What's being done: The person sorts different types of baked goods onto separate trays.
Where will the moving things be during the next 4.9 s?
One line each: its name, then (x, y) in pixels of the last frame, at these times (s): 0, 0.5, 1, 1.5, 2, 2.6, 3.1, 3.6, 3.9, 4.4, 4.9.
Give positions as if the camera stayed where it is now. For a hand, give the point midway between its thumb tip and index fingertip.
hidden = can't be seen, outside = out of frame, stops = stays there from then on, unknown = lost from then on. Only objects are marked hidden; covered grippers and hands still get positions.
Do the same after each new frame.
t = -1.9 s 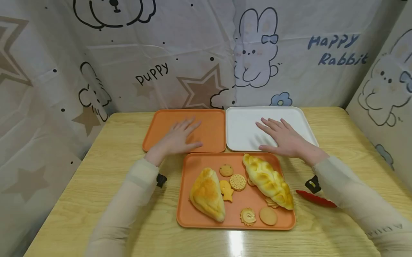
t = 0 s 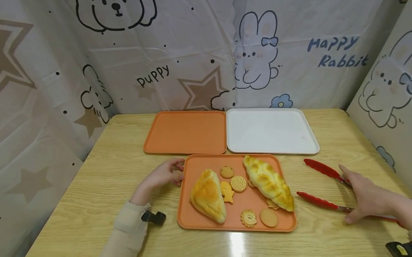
red-tipped metal tongs: (341, 193) (342, 193) (341, 193) (334, 186) (319, 193) (305, 195) (300, 192) (297, 187) (291, 179) (272, 163) (257, 150)
croissant: (269, 183) (269, 183) (269, 183) (269, 183) (269, 183) (269, 183) (266, 180) (263, 172) (257, 165) (244, 150) (232, 139)
right hand: (336, 187) (342, 194) (344, 193) (338, 190) (322, 193) (312, 192) (309, 190) (304, 183) (298, 176) (280, 161) (264, 150)

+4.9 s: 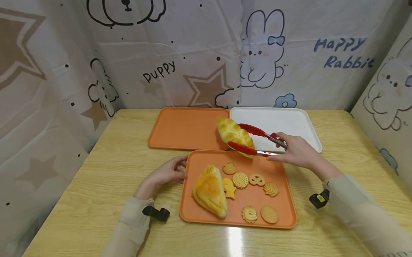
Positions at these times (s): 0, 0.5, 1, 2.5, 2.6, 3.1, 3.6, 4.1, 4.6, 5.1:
red-tipped metal tongs: (263, 144) (252, 137) (242, 132) (241, 135) (243, 137) (251, 148) (251, 172) (250, 192) (249, 195) (247, 196)
croissant: (236, 136) (228, 129) (220, 125) (214, 127) stops
right hand: (267, 149) (256, 139) (245, 135) (245, 136) (248, 137) (255, 151) (256, 174) (255, 191) (256, 195) (252, 196)

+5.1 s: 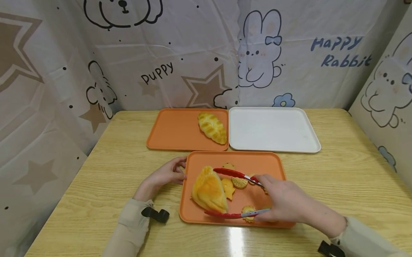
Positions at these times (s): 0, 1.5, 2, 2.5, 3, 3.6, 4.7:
red-tipped metal tongs: (246, 196) (234, 157) (221, 144) (212, 137) (208, 136) (211, 135) (247, 159)
triangular pastry: (210, 191) (201, 152) (191, 139) (186, 132) stops
right hand: (251, 195) (240, 159) (226, 149) (217, 140) (212, 139) (216, 138) (252, 159)

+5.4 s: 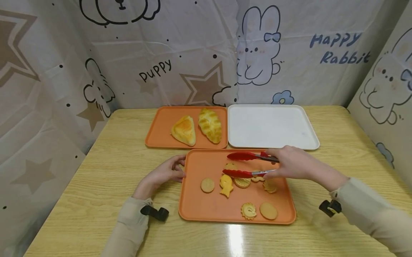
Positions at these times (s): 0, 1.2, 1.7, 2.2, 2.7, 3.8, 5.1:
red-tipped metal tongs: (256, 166) (264, 151) (265, 137) (264, 130) (263, 125) (265, 125) (279, 153)
small round chip cookie: (231, 166) (234, 149) (239, 133) (240, 124) (242, 117) stops
right hand: (263, 167) (269, 154) (269, 140) (267, 133) (266, 128) (268, 128) (284, 158)

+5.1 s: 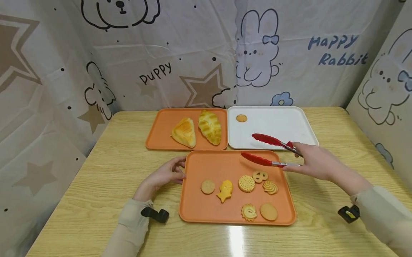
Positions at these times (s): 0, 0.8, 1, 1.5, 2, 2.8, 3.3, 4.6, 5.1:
red-tipped metal tongs: (279, 154) (284, 171) (284, 176) (281, 181) (279, 181) (278, 167) (277, 154) (271, 135) (266, 132)
round dotted biscuit: (247, 183) (247, 183) (247, 183) (247, 183) (247, 182) (246, 166) (246, 152) (247, 130) (243, 127)
right hand: (283, 159) (288, 173) (288, 178) (286, 182) (285, 181) (283, 168) (282, 155) (277, 139) (270, 136)

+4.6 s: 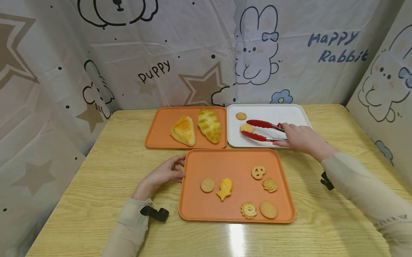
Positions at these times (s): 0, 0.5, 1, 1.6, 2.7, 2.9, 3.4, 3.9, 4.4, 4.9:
red-tipped metal tongs: (271, 133) (265, 130) (267, 130) (277, 140) (288, 173) (290, 174) (288, 174) (287, 166) (295, 155) (299, 151)
pretzel-shaped cookie: (258, 172) (258, 172) (258, 172) (258, 172) (258, 172) (258, 172) (258, 171) (255, 167) (268, 153) (272, 153)
right hand: (276, 137) (270, 135) (271, 134) (282, 146) (295, 175) (296, 176) (295, 176) (296, 172) (300, 161) (306, 158)

